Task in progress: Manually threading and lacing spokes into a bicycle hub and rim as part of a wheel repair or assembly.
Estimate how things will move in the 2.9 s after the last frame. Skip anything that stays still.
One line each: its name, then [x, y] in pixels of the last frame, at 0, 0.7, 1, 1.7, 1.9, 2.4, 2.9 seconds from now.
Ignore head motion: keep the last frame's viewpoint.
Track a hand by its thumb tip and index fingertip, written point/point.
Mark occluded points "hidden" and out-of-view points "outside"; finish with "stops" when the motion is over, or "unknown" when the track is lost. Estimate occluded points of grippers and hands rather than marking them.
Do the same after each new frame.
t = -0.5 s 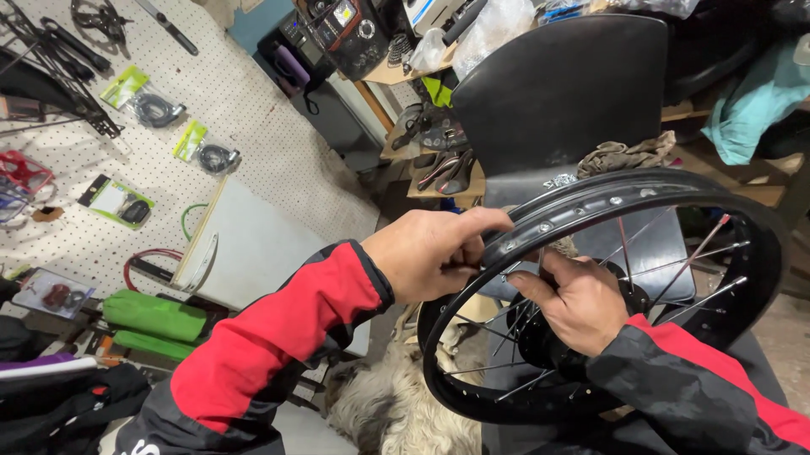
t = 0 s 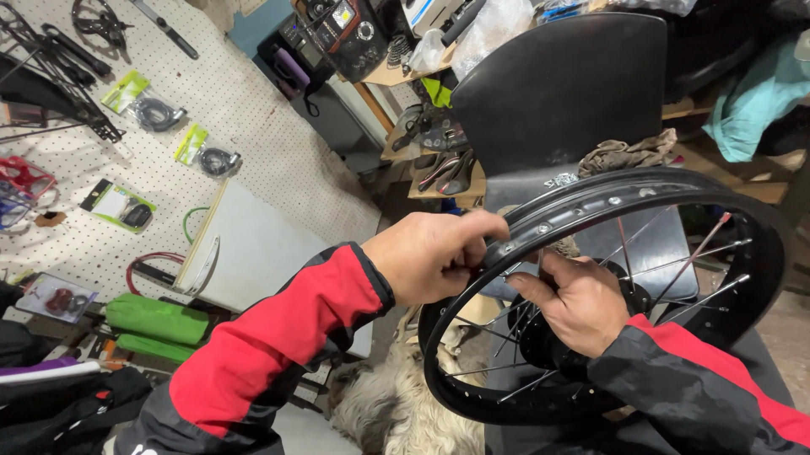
left hand: [470, 284]/[500, 235] [468, 284]/[495, 246] [466, 282]/[493, 262] [469, 278]/[496, 253] [473, 284]/[503, 243] stops
right hand: [511, 280]/[531, 272] [513, 281]/[534, 277] [514, 284]/[542, 287] [514, 283]/[543, 285] [516, 283]/[540, 281] [520, 285]/[535, 272] [516, 283]/[526, 269]

